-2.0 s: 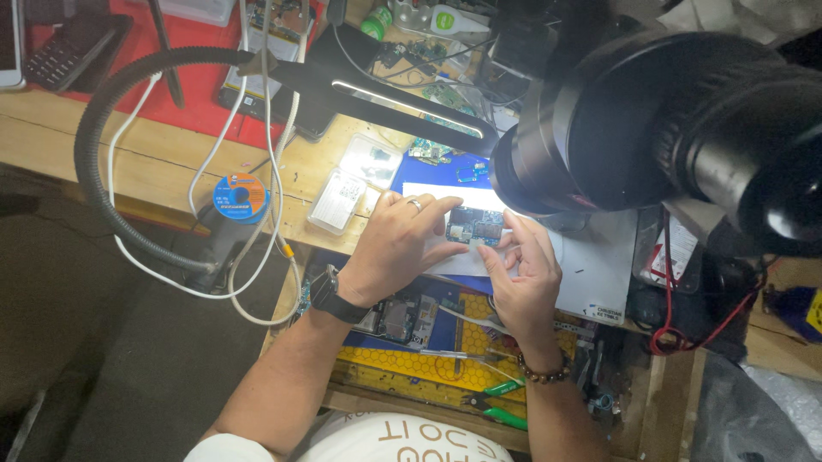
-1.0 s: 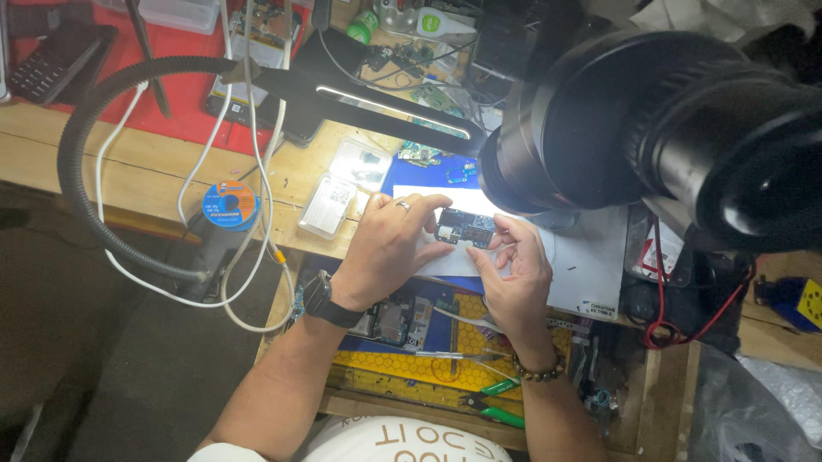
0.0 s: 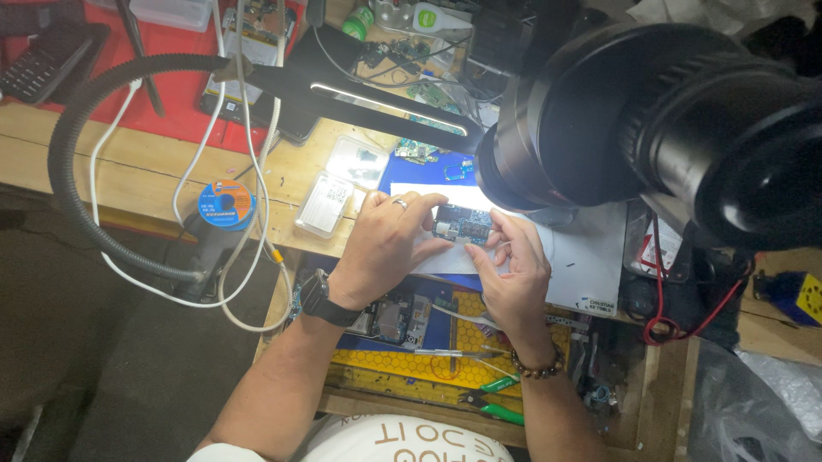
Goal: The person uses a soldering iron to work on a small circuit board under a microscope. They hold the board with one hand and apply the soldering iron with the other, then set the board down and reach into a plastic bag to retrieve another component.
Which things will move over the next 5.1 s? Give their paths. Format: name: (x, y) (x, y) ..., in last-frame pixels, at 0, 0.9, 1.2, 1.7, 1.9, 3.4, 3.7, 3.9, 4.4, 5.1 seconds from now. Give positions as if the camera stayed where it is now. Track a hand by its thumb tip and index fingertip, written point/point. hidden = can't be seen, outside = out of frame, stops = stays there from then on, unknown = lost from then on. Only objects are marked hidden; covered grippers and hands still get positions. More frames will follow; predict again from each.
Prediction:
small circuit board: (462, 226) (460, 216) (458, 223) (460, 220) (469, 213) (483, 213) (479, 209) (478, 211) stops
left hand: (448, 246)/(445, 199) (440, 233)/(439, 191) (440, 228)/(441, 199) (460, 252)/(457, 189) (448, 233)/(454, 198) (450, 239)/(457, 210) stops
right hand: (469, 248)/(490, 211) (468, 246)/(489, 212) (475, 245)/(483, 231) (466, 249)/(475, 238) (459, 246)/(473, 230) (474, 226)/(504, 203) (470, 224)/(500, 200) (467, 226)/(494, 207) (472, 224)/(499, 202) (472, 226)/(501, 205)

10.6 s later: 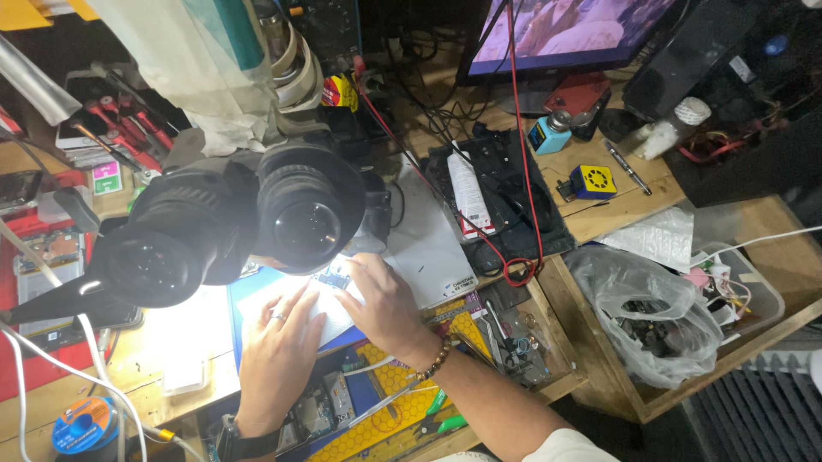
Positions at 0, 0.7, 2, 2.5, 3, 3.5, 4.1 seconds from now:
small circuit board: (334, 276) (337, 273) (317, 308) stops
wooden tool drawer: (388, 384) (388, 384) (388, 384) (388, 384) (392, 403) (388, 388) (375, 396)
left hand: (322, 320)/(312, 292) (320, 319)/(312, 293) (306, 330)/(295, 317) (298, 335)/(291, 316) stops
right hand: (336, 293)/(346, 265) (343, 288)/(345, 257) (443, 362)/(428, 355) (490, 355)/(480, 350) (488, 451)/(473, 426) (475, 428)/(462, 408) (490, 341)/(488, 327)

